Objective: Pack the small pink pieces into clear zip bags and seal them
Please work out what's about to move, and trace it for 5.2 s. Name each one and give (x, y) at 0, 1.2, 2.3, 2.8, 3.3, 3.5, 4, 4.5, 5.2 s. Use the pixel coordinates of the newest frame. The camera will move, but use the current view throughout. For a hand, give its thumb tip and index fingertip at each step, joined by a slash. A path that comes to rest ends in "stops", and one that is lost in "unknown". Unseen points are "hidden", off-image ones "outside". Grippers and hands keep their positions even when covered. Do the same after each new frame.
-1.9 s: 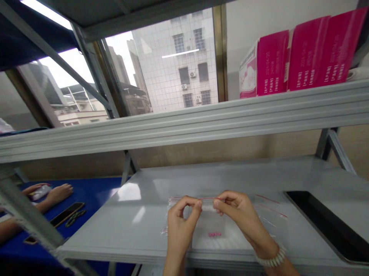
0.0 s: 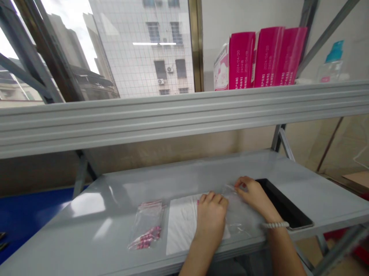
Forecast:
clear zip bag with red seal: (239, 206) (196, 208) (195, 216) (186, 215) (187, 217) (189, 217) stops
left hand: (222, 204)/(225, 208) (203, 206)/(199, 220) (209, 229)/(197, 195) (197, 216)/(194, 199) (201, 217)/(198, 203) (201, 218)/(198, 204) stops
right hand: (237, 188)/(236, 189) (195, 223)/(201, 219) (205, 212)/(209, 216) (206, 197)/(208, 206) (209, 206)/(205, 211) (206, 200)/(205, 205) (208, 202)/(206, 203) (206, 201)/(204, 203) (209, 203)/(202, 205)

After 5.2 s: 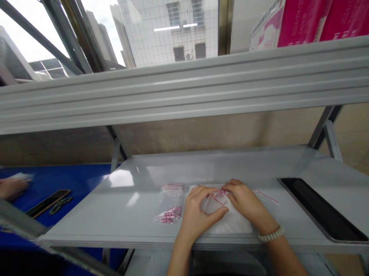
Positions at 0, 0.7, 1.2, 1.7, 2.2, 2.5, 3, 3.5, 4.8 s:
clear zip bag with red seal: (212, 204) (212, 203) (212, 203) (213, 202) (220, 206) (222, 210) (220, 206) (220, 208) (166, 202)
left hand: (223, 208)/(220, 194) (223, 208)/(221, 195) (225, 208)/(222, 196) (222, 204)/(213, 192) (211, 192)/(210, 197) (213, 195)/(214, 200) (211, 194)/(211, 199) (216, 199)/(218, 199) (161, 182)/(164, 186)
right hand: (229, 193)/(220, 193) (226, 188)/(220, 188) (223, 188)/(223, 194) (220, 199)/(221, 201) (226, 193)/(222, 183) (220, 198)/(220, 198) (218, 195)/(221, 199) (218, 197)/(220, 201) (177, 189)/(180, 171)

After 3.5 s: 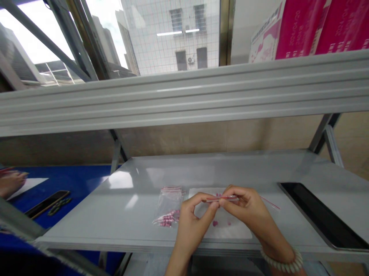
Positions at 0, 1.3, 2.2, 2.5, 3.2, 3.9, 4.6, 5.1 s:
clear zip bag with red seal: (220, 212) (167, 205) stops
clear zip bag with red seal: (273, 212) (273, 212) (273, 212) (270, 214) (220, 209) (226, 217) (224, 210) (215, 214)
left hand: (215, 203)/(218, 203) (161, 184)/(163, 189) (247, 207)/(245, 222) (253, 219)/(260, 221) (201, 191)/(204, 190) (222, 202)/(219, 216) (210, 206)/(207, 211) (223, 224)/(218, 196)
right hand: (218, 201)/(220, 205) (177, 192)/(180, 174) (268, 193)/(265, 194) (268, 201)/(265, 202) (230, 201)/(231, 205) (222, 210)/(225, 215) (227, 207)/(231, 216) (226, 209)/(232, 217)

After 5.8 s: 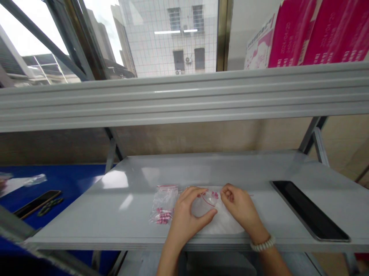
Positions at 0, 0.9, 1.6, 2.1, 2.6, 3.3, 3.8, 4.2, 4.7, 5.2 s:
left hand: (211, 209)/(210, 193) (210, 208)/(211, 195) (209, 207)/(209, 196) (210, 208)/(210, 196) (211, 209)/(211, 197) (211, 209)/(211, 198) stops
right hand: (221, 194)/(222, 199) (217, 192)/(214, 193) (222, 196)/(217, 196) (223, 192)/(219, 194) (223, 196)/(219, 195) (219, 191)/(216, 195) (221, 196)/(219, 199) (221, 197)/(216, 192) (219, 191)/(217, 194) (213, 195)/(211, 203)

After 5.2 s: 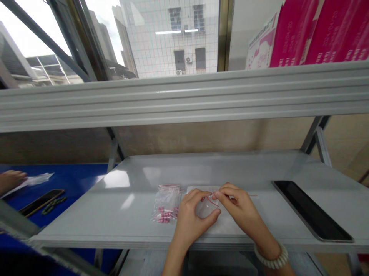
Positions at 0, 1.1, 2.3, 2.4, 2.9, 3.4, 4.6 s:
clear zip bag with red seal: (206, 207) (219, 215) (204, 209) (202, 209) (174, 212) (160, 204) (167, 203)
clear zip bag with red seal: (257, 204) (257, 204) (257, 204) (257, 204) (257, 204) (257, 204) (250, 208)
left hand: (214, 209)/(214, 200) (210, 202)/(211, 210) (196, 197)/(197, 204) (192, 197)/(193, 204) (166, 195)/(166, 201) (156, 184)/(156, 187) (259, 234)/(261, 225)
right hand: (214, 194)/(212, 203) (213, 206)/(215, 207) (209, 198)/(210, 200) (205, 197)/(207, 201) (186, 195)/(185, 195) (174, 215)/(171, 193) (256, 194)/(254, 196)

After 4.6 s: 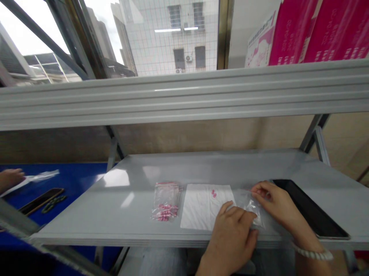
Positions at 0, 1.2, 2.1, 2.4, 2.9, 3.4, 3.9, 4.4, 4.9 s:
clear zip bag with red seal: (248, 206) (213, 206) (216, 210) (212, 206) (211, 210) (206, 207) stops
left hand: (257, 231)/(259, 222) (217, 203)/(218, 219) (213, 206)/(214, 220) (207, 213)/(205, 221) (220, 225)/(215, 189) (209, 211)/(210, 195) (212, 212)/(213, 195) (216, 211)/(216, 199) (214, 223)/(218, 206)
right hand: (255, 192)/(253, 194) (209, 218)/(221, 220) (212, 208)/(216, 223) (218, 207)/(227, 219) (221, 209)/(229, 216) (212, 203)/(210, 208) (210, 201)/(208, 206) (211, 203)/(201, 204) (214, 210)/(207, 215)

